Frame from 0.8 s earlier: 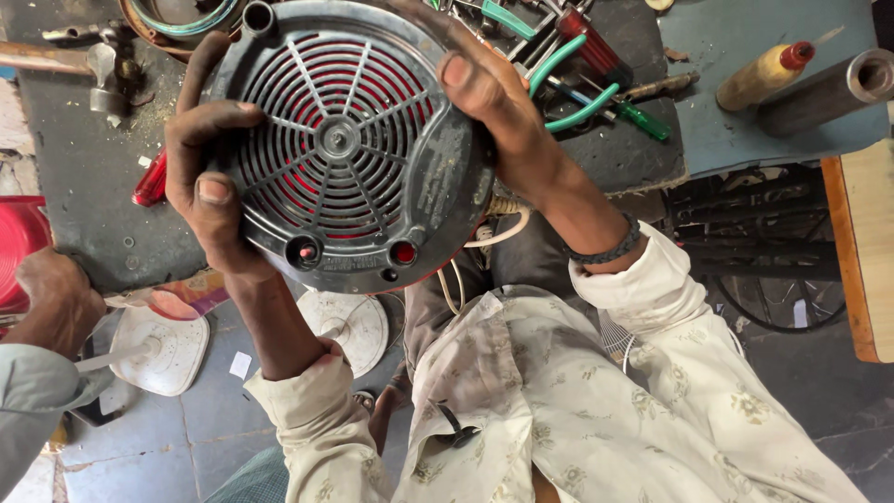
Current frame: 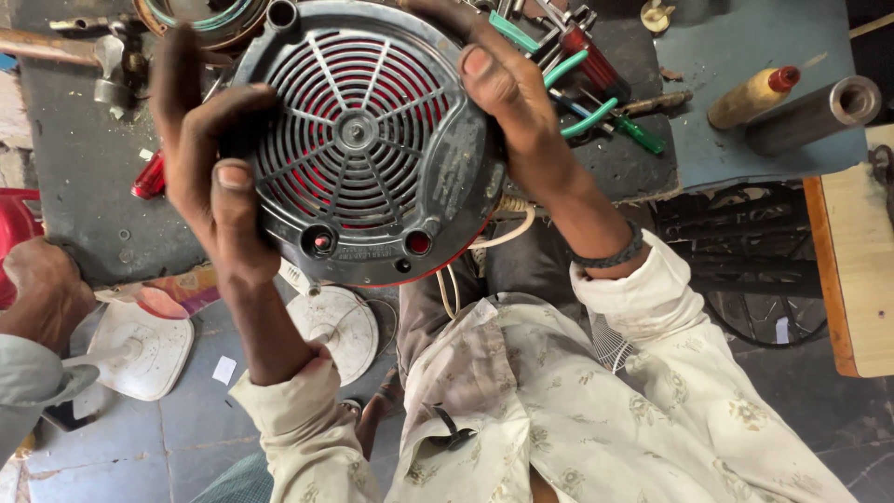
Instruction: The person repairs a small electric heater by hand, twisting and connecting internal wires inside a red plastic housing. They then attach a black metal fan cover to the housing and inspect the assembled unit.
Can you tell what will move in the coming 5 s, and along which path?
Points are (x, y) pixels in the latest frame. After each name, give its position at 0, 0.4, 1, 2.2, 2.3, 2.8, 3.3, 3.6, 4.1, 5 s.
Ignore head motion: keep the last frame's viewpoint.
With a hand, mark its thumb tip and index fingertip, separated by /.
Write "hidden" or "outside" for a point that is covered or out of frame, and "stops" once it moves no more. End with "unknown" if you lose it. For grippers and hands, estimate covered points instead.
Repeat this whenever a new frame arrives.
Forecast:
black round vented cover: (363, 140) (342, 153) (336, 158) (427, 158) (436, 158) (454, 136) (421, 178) (441, 168) (426, 168) (413, 181)
red plastic housing: (370, 156) (348, 166) (338, 165) (418, 266) (420, 261) (431, 214) (417, 250) (409, 239) (410, 236) (414, 253)
left hand: (227, 182)/(255, 96) (234, 181)/(246, 94) (188, 218)/(262, 140) unknown
right hand: (482, 68)/(426, 4) (460, 69)/(406, 14) (470, 94)/(391, 12) (571, 154)/(573, 144) (578, 152)/(579, 141) (618, 135)/(617, 111) (633, 140)/(638, 110) (631, 139)/(638, 107) stops

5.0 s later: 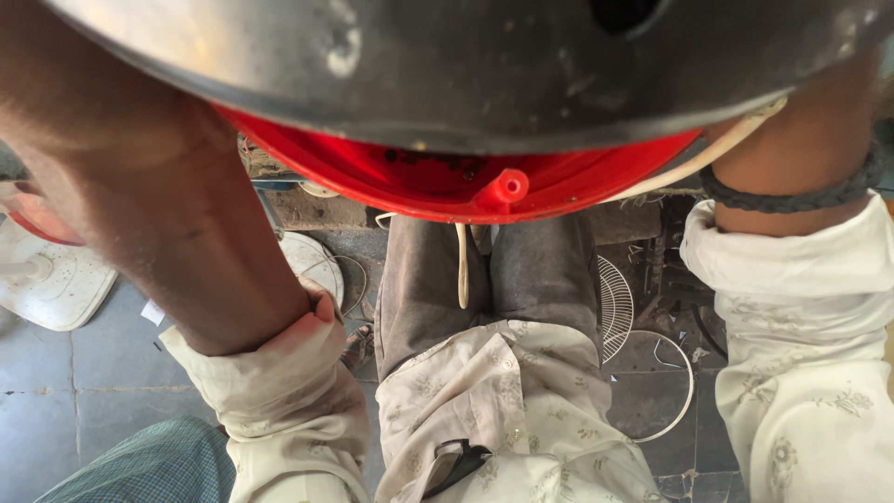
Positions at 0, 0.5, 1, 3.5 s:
black round vented cover: (482, 63) (485, 76) (469, 80) (509, 106)
red plastic housing: (461, 179) (456, 189) (448, 198) hidden

